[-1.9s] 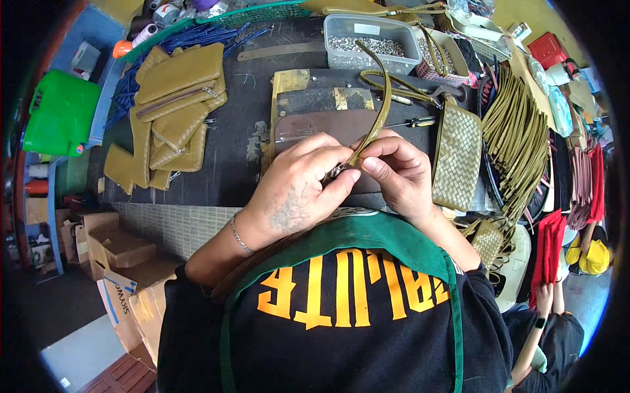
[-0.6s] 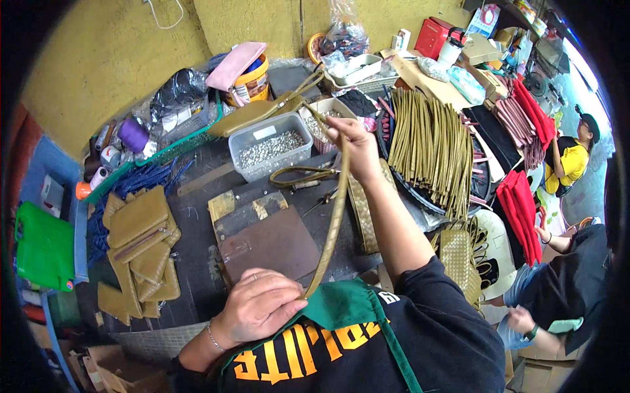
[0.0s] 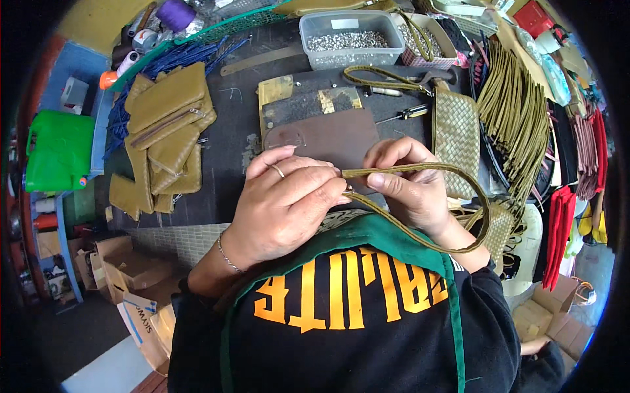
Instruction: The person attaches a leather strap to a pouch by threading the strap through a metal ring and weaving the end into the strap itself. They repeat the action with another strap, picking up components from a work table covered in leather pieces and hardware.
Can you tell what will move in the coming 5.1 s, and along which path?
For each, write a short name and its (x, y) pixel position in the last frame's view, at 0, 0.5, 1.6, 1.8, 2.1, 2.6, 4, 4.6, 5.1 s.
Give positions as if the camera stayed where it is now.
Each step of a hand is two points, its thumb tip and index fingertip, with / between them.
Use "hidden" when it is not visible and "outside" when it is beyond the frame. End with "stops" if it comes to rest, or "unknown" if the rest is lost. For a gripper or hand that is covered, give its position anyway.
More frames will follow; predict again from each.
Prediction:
olive leather strap: (480, 201) (474, 224) (485, 197) (466, 233) (463, 238) (465, 222) (473, 192) (474, 234) (464, 251)
left hand: (337, 201)/(338, 185) (332, 199)/(335, 187) (342, 197)/(343, 185) (347, 200)/(348, 188) (350, 203)/(352, 192) (345, 200)/(349, 191) (335, 196)/(341, 186) (349, 213)/(361, 201) (349, 220)/(358, 209)
right hand: (372, 182)/(378, 170) (369, 195)/(373, 188) (353, 194)/(357, 178) (355, 196)/(364, 185) (359, 199)/(369, 191) (357, 209)/(363, 188) (361, 76)/(360, 75) (385, 193)/(377, 188) (373, 213)/(365, 202)

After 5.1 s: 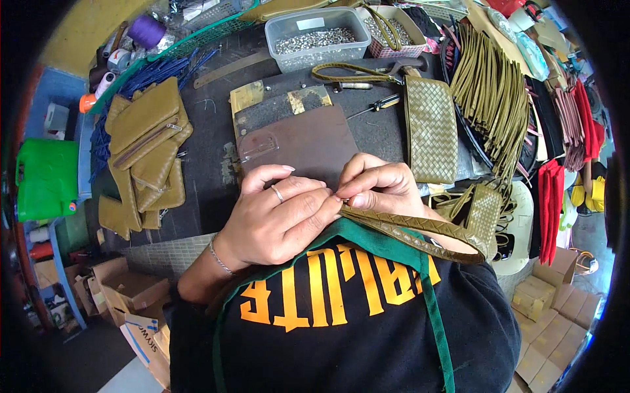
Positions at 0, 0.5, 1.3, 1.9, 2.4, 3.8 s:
olive leather strap: (448, 234) (447, 237) (459, 120) (422, 90) (398, 117) (437, 146)
olive woven leather pouch: hidden hidden hidden (258, 264) (278, 237) hidden
left hand: (326, 216)/(333, 203) (327, 217)/(333, 202) (349, 202)/(334, 151) (345, 187)/(338, 175) (322, 170)/(325, 187) (310, 181)/(307, 166)
right hand: (350, 205)/(340, 195) (351, 206)/(342, 201) (331, 183)/(332, 172) (345, 172)/(340, 170) (347, 168)/(342, 143) (321, 174)/(319, 152)

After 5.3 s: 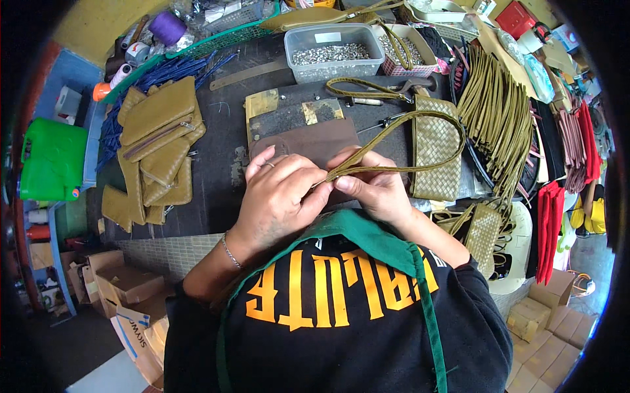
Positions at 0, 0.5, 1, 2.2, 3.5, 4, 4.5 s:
olive leather strap: (438, 128) (452, 134) hidden (406, 52) stops
olive woven leather pouch: hidden hidden (497, 196) (455, 153) stops
olive woven leather pouch: (159, 111) (159, 111) (159, 111) (324, 148) (324, 167) (303, 198) (286, 201)
left hand: (326, 187)/(321, 181) (340, 205)/(329, 176) (222, 122)/(214, 104) (335, 189)/(340, 174) (294, 229)/(292, 208) (316, 190)/(331, 138) (313, 167)/(332, 160)
right hand: (339, 179)/(334, 161) (344, 181)/(341, 173) (547, 110)/(539, 103) (381, 142)/(367, 113) (403, 114)/(407, 107) (334, 154)/(337, 142) (334, 163)/(336, 146)

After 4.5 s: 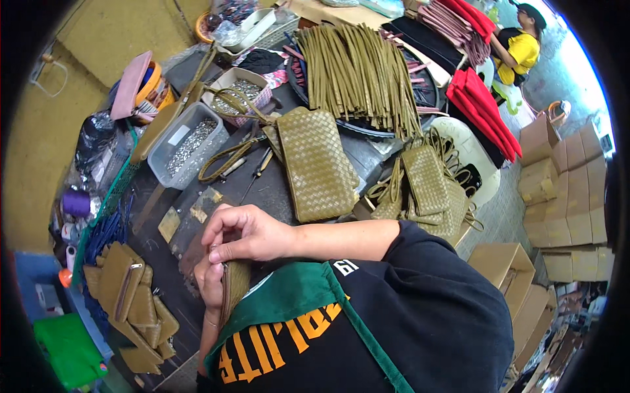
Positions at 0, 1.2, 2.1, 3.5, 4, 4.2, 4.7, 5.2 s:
olive woven leather pouch: (235, 285) (249, 280) (249, 284) hidden hidden hidden hidden (250, 275)
olive leather strap: hidden (240, 169) (243, 154) (266, 143) (285, 145) (291, 149) (292, 147) (288, 194)
left hand: (211, 263)/(226, 243) (236, 244)/(245, 233) (238, 244)/(248, 246) (228, 255)/(219, 247) (227, 258)/(223, 251) (227, 257)/(224, 250) (226, 255)/(223, 250) (216, 241)/(224, 236)
right hand: (213, 256)/(205, 244) (238, 192)/(235, 186) (240, 152)/(242, 153) (282, 119)/(268, 106) (327, 75)/(324, 79) (345, 70)/(338, 72) (350, 63)/(342, 65) (279, 137)/(275, 127)

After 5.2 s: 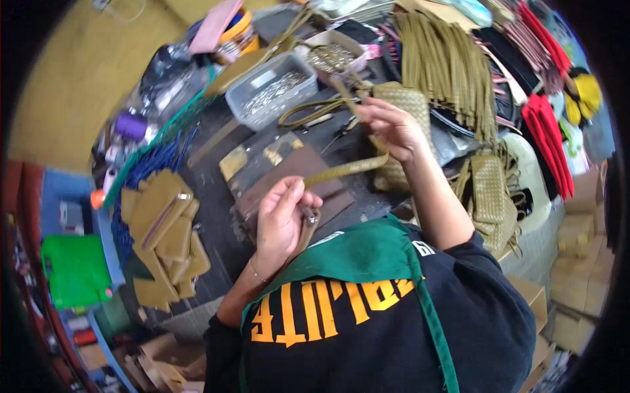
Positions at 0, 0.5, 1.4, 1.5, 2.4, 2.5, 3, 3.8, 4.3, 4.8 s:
olive woven leather pouch: (306, 234) (306, 231) hidden hidden (285, 263) (286, 263) (291, 261) hidden hidden hidden
olive leather strap: (374, 160) (330, 136) (344, 135) (346, 135) (335, 144) (336, 146) (333, 137) (271, 151) (266, 151) (262, 147)
left hand: (293, 185)/(303, 184) (292, 183)/(304, 179) (325, 216)/(328, 222) (316, 213)/(322, 217) (308, 212)/(306, 208) (310, 213)/(307, 208) (311, 214)/(308, 212) (269, 221)/(278, 216) (273, 212)/(281, 207) (287, 197)/(286, 199)
right hand: (373, 106)/(367, 97) (318, 156)/(310, 155) (336, 162)/(324, 151) (338, 164)/(327, 152) (320, 182)/(309, 170) (320, 183)/(309, 170) (312, 193)/(302, 181) (338, 50)/(339, 51) (346, 64)/(348, 63) (336, 76)/(327, 78)

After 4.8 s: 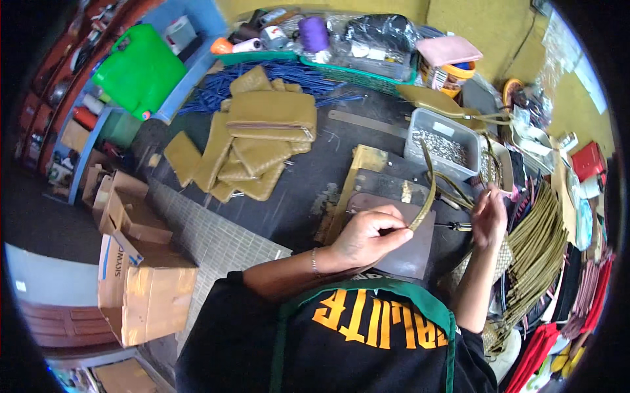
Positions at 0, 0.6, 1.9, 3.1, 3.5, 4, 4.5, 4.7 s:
olive leather strap: (431, 189) (434, 203) (439, 227) (487, 313) (477, 323) (479, 318) (498, 311) (508, 273)
left hand: (409, 236)/(405, 235) (407, 243)/(404, 236) (406, 269)/(408, 263) (399, 266)/(405, 260) (399, 266)/(403, 258) (399, 264)/(403, 256) (402, 265)/(406, 257) (402, 269)/(410, 256)
right hand: (494, 192)/(489, 185) (426, 244)/(423, 237) (434, 213)/(442, 196) (427, 264)/(435, 256) (425, 273)/(429, 269) (427, 270)/(431, 266) (418, 278)/(431, 260) (417, 270)/(433, 251)

